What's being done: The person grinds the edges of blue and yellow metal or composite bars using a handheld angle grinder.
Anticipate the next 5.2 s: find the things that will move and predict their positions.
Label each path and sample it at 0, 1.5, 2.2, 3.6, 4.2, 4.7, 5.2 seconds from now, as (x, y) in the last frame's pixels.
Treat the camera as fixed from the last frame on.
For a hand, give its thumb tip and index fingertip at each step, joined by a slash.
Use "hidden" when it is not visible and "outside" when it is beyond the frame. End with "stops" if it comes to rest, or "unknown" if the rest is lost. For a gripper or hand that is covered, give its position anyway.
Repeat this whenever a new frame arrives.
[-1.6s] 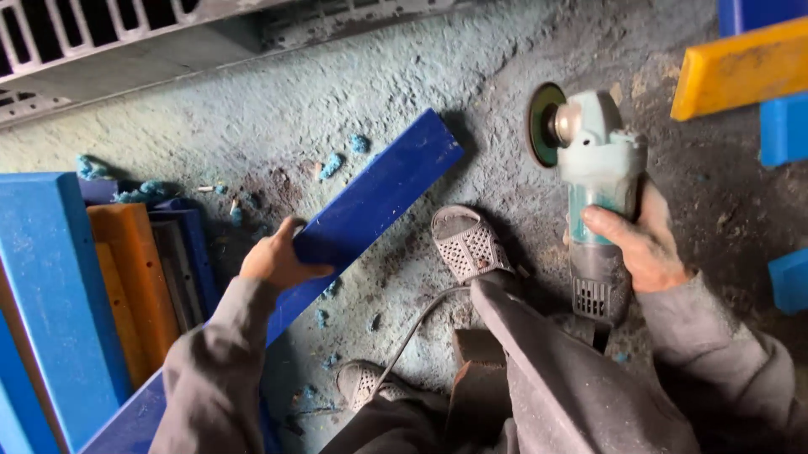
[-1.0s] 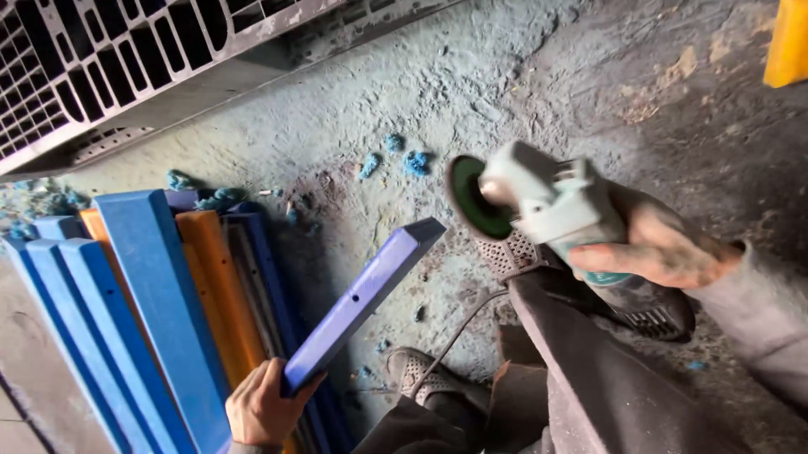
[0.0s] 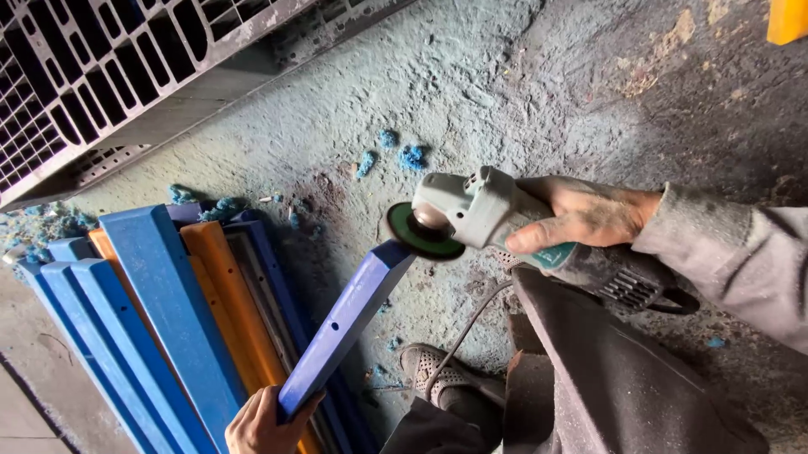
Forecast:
dark blue bar: (312, 368) (347, 294) (342, 327) (354, 320) (361, 317) (360, 319) (367, 303)
left hand: (317, 396)/(285, 395) (371, 292)/(343, 286) (350, 339)/(328, 343) (352, 338)/(337, 339) (355, 344)/(339, 348) (358, 338)/(342, 340) (360, 331)/(344, 344)
right hand: (525, 253)/(499, 236) (596, 210)/(579, 153) (470, 284)/(464, 202) (432, 304)/(425, 236) (497, 233)/(510, 153) (409, 332)/(401, 264) (491, 166)/(512, 85)

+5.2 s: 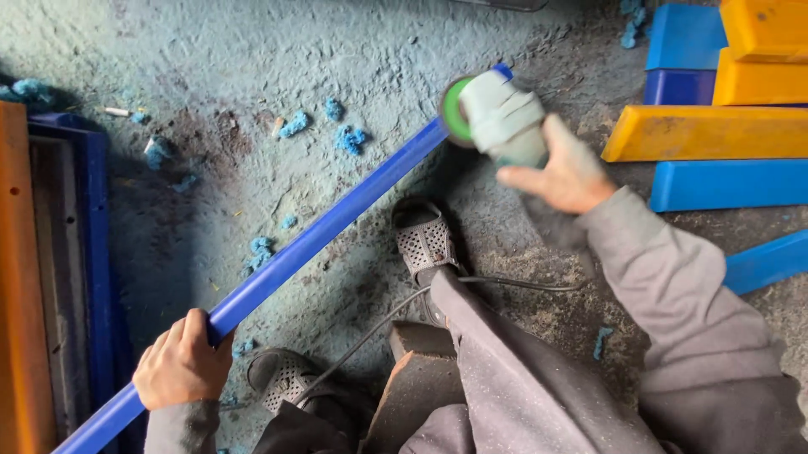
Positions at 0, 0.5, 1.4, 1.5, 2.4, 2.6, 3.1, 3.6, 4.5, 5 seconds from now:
dark blue bar: (259, 288) (264, 284) (261, 292) (255, 295) (174, 321) (164, 332) (139, 360) (106, 408) outside (106, 392)
left hand: (233, 323)/(204, 336) (243, 318)/(211, 331) (243, 325)/(211, 338) (238, 327)/(208, 334) outside outside outside outside outside outside
right hand: (502, 174)/(527, 131) (521, 167)/(552, 122) (553, 131)/(593, 102) (560, 135)/(602, 101) (331, 295)/(342, 225) (309, 295)/(326, 238) (223, 396)/(213, 326) outside outside (321, 289)/(332, 231)

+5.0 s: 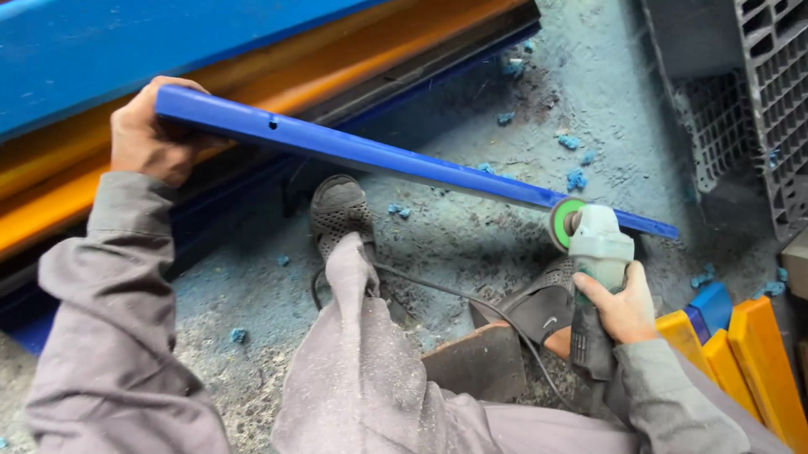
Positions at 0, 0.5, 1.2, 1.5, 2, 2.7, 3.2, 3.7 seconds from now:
dark blue bar: (417, 168) (396, 149) (583, 274) (360, 155) (463, 184) (527, 255) (542, 261) (532, 269)
left hand: (231, 134)/(206, 99) (219, 113)/(195, 76) (190, 129)/(167, 69) (206, 130)/(188, 87) (228, 113)/(222, 87) (400, 215)/(424, 175) (466, 267)/(466, 234) (447, 279)/(478, 244)
right hand: (575, 277)/(607, 263) (457, 251)/(492, 198) (233, 211)/(265, 126) (432, 258)/(464, 203) (596, 287)/(630, 284) (771, 444)/(766, 431) unknown

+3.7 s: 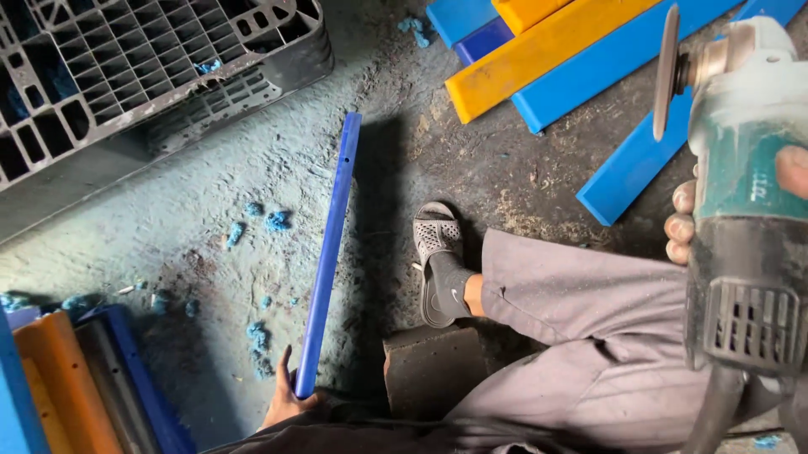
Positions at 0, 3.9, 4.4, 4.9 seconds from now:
light blue bar: (13, 397) outside (176, 435) (181, 444)
left hand: (319, 395)/(289, 351) outside/(181, 388) outside/(186, 413) outside/(200, 420)

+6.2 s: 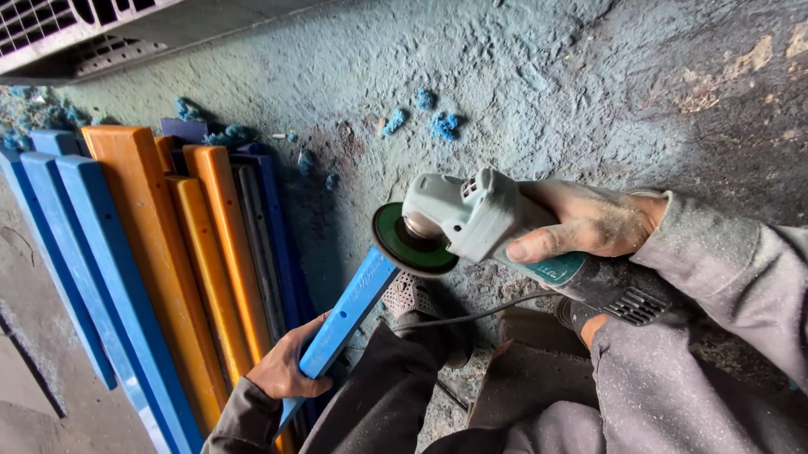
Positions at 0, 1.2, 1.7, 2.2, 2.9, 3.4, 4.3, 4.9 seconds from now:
light blue bar: (321, 351) (336, 351) (346, 342) (427, 267) (400, 264) (417, 225) (433, 221) (431, 217)
left hand: (328, 387)/(335, 312) (342, 385)/(353, 318) (345, 377)/(357, 314) (458, 250)/(447, 194) (399, 292)/(390, 276) (428, 234)/(413, 219) (435, 235)/(417, 224) (435, 229)/(417, 219)
right hand: (519, 256)/(485, 223) (557, 241)/(529, 214) (548, 247)/(529, 212) (675, 198)/(655, 167) (635, 230)/(656, 138) (609, 254)/(655, 175) (806, 71)/outside (594, 224)/(634, 155)

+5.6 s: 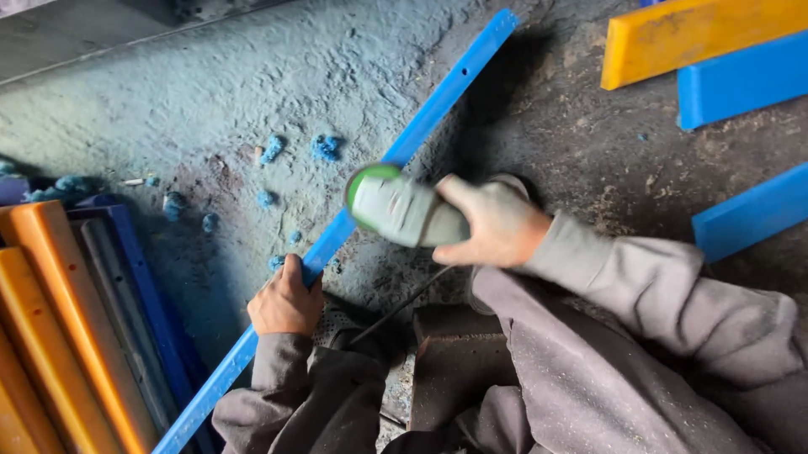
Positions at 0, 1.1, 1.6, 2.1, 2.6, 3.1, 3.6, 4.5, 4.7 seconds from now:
light blue bar: (318, 255) (325, 253) (325, 251) (329, 260) (357, 179) (330, 198) (275, 247) (285, 244) (276, 249)
left hand: (321, 276)/(297, 273) (323, 275)/(298, 270) (326, 274)/(302, 270) (325, 285)/(302, 271) (358, 201)/(346, 172) (232, 313)/(207, 295) (210, 331)/(189, 332) (219, 339)/(195, 337) (215, 339)/(194, 341)
right hand: (437, 251)/(439, 193) (558, 81)/(597, 39) (561, 62)/(607, 9) (570, 129)/(613, 83) (610, 149)/(649, 117) (509, 156)/(551, 115) (323, 305)/(320, 241) (465, 170)/(486, 113) (407, 226)/(418, 167)

